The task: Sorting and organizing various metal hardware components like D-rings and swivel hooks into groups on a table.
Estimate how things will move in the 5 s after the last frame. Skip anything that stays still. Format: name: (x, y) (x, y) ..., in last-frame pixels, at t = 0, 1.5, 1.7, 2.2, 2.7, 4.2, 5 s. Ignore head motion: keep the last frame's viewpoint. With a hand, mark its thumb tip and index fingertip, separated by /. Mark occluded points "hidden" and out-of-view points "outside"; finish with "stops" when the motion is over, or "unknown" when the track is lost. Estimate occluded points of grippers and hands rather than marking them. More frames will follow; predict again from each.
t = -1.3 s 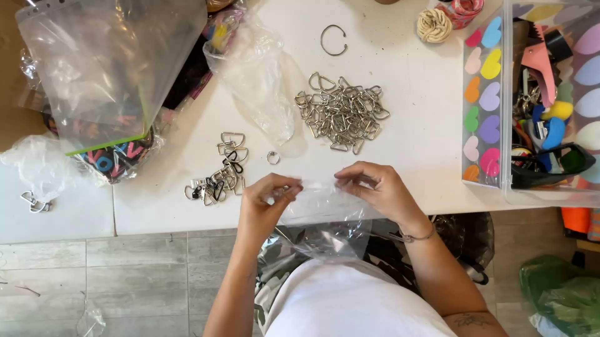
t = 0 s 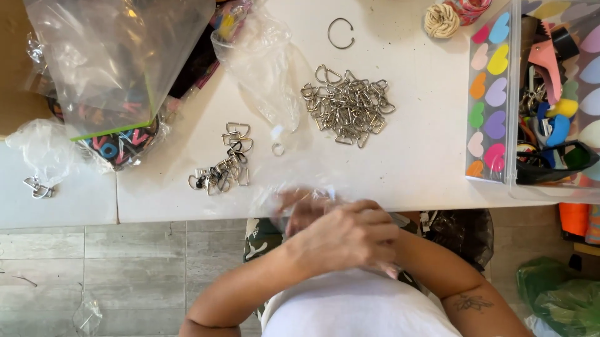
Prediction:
large clear plastic bag: (300, 208) (275, 74) (302, 30) (335, 19) (343, 30) (324, 35) (324, 35)
left hand: (400, 277)/(389, 252) (273, 121)/(276, 106) (276, 30)/(268, 25) (362, 0)/outside (360, 19)/(356, 21) (288, 172)/(299, 169) (303, 119)/(294, 115)
right hand: (312, 213)/(293, 173) (319, 148)/(304, 105) (344, 95)/(359, 56) outside (378, 5)/outside (331, 111)/(324, 105) (333, 111)/(334, 107)

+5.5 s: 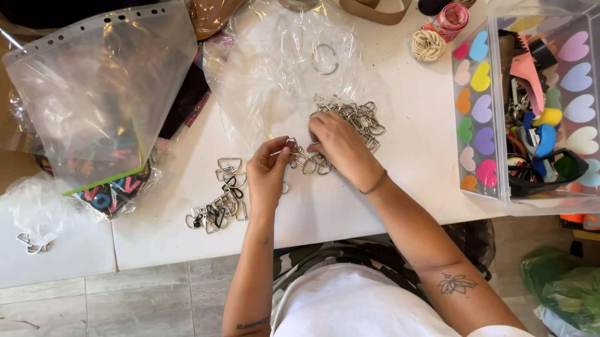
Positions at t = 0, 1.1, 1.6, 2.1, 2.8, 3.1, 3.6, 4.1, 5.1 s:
black swivel hook: (233, 188) (233, 188) (233, 188) (237, 188) (241, 189) (241, 189) (237, 191) (243, 203) (255, 181)
large silver D-ring: (230, 165) (230, 165) (230, 165) (230, 165) (230, 165) (230, 165) (245, 171) stops
small silver D-ring: (290, 146) hidden (300, 84) (295, 78) stops
left hand: (288, 150)/(287, 139) (299, 88)/(308, 79) (280, 104)/(297, 93) (234, 188)/(224, 179) (237, 203)/(214, 194) (226, 203)/(206, 193) (236, 231)/(193, 212) (236, 226)/(172, 208) (197, 230)/(173, 218)
right hand: (306, 150)/(314, 140) (323, 89)/(320, 82) (327, 74)/(313, 55) (284, 193)/(283, 175) (252, 193)/(254, 189) (256, 191)/(254, 187) (242, 204)/(227, 204) (243, 195)/(233, 196) (336, 92)/(332, 92)

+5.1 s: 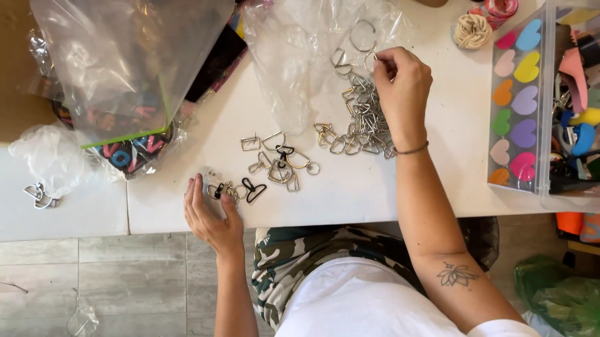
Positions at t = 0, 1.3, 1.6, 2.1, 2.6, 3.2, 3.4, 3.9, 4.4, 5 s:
black swivel hook: (253, 190) (239, 193) (239, 195) (237, 193) (235, 190) (258, 191) stops
small black clasp: (218, 190) (218, 190) (208, 191) (206, 190) (190, 179) (209, 184) (212, 185) (254, 170) (261, 167) (261, 167)
left hand: (223, 194)/(199, 180) (231, 204)/(203, 196) (210, 201)/(195, 193) (207, 192)/(195, 194) (191, 187)/(175, 184) (211, 192)/(190, 197) (213, 190)/(198, 197) (254, 171)/(248, 170) (239, 166)/(221, 158) (245, 167)/(242, 165)
right hand: (381, 63)/(377, 63) (248, 198)/(241, 193) (240, 199)/(235, 186) (233, 186)/(234, 180) (228, 180)/(235, 168) (246, 186)/(247, 177) (244, 180)/(250, 174) (251, 174)/(260, 167) (261, 165)/(268, 161) (259, 169)/(249, 151)

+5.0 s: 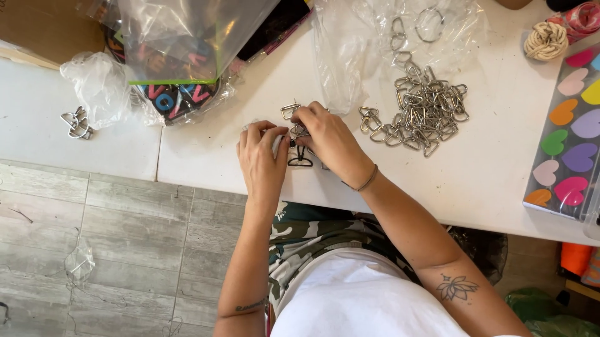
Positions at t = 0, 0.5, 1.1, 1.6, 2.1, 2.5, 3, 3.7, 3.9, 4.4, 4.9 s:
small silver key ring: (350, 151) (350, 151) (350, 151) (350, 151) hidden hidden hidden hidden (355, 154) (365, 159) (353, 160)
small bunch of silver hardware: (77, 123) (77, 123) (77, 123) (77, 123) (77, 123) (90, 125) (230, 152) (283, 149) stops
left hand: (287, 137)/(285, 134) (295, 138)/(292, 135) (299, 139)/(295, 133) (281, 141)/(282, 134) (135, 152)/(122, 143) (96, 147)/(82, 120) (223, 161)/(227, 149) (267, 146)/(260, 130) (273, 145)/(274, 131) (297, 160)/(298, 148) (102, 121)/(96, 114)
right hand: (300, 141)/(295, 121) (302, 139)/(305, 137) (453, 49)/(452, 42) (426, 59)/(420, 41) (218, 148)/(212, 145) (184, 162)/(178, 155) (209, 144)/(204, 139) (360, 155)/(347, 146) (367, 160)/(361, 152) (364, 166)/(373, 150) (347, 169)/(355, 156)

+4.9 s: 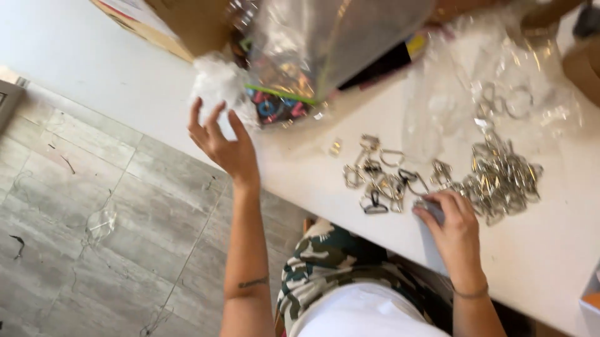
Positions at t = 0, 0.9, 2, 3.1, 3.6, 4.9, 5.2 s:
small white plastic bag: (221, 86) (222, 105) (314, 140) (328, 130) (323, 138) stops
small silver key ring: (421, 204) (254, 121) hidden hidden hidden hidden hidden
black swivel hook: (407, 178) (407, 178) (407, 178) hidden hidden (501, 212) (511, 227)
large silver D-ring: (391, 157) (391, 157) (391, 157) (397, 156) (392, 162) (432, 193) (432, 193)
left hand: (225, 109)/(223, 103) (234, 137)/(225, 112) (287, 147)/(298, 129) (349, 141)/(359, 130) (372, 170)/(386, 163) (446, 255)/(451, 235) (447, 252)/(447, 231)
right hand: (415, 211)/(426, 201) (247, 119)/(256, 116) (301, 159)/(311, 162) (390, 182)/(386, 171) (403, 173)/(406, 152) (453, 199)/(442, 192) (466, 215)/(457, 207)

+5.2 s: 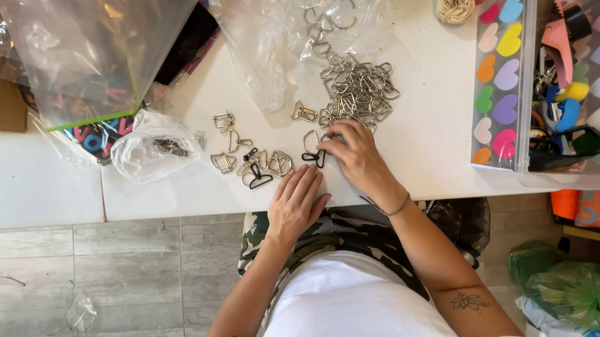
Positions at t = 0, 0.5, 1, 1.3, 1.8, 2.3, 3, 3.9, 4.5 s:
black swivel hook: (314, 157) (350, 175) (350, 175) (350, 175) (350, 175) (350, 175) (350, 175) (350, 175) (327, 165)
large silver D-ring: (310, 141) (310, 141) (310, 141) (310, 141) (352, 153) (417, 133) stops
large silver D-ring: hidden (340, 142) (358, 154) (400, 140) (436, 138) stops
silver swivel hook: (237, 141) (237, 141) (237, 141) (237, 141) (237, 141) (237, 141) (235, 143) (435, 90) (429, 91)
left hand: (330, 193)/(321, 174) (337, 192)/(328, 172) (339, 192)/(323, 179) (343, 192)/(343, 175) (326, 199)/(322, 185) (335, 188)/(332, 173) (226, 186)/(221, 173) (243, 168)/(239, 166) (230, 162)/(230, 153)
right hand: (334, 149)/(321, 147) (345, 157)/(347, 144) (360, 170)/(360, 161) (383, 157)/(387, 146) (343, 195)/(343, 170) (398, 174)/(411, 146) (246, 146)/(246, 140) (435, 106)/(442, 105) (326, 174)/(329, 161)

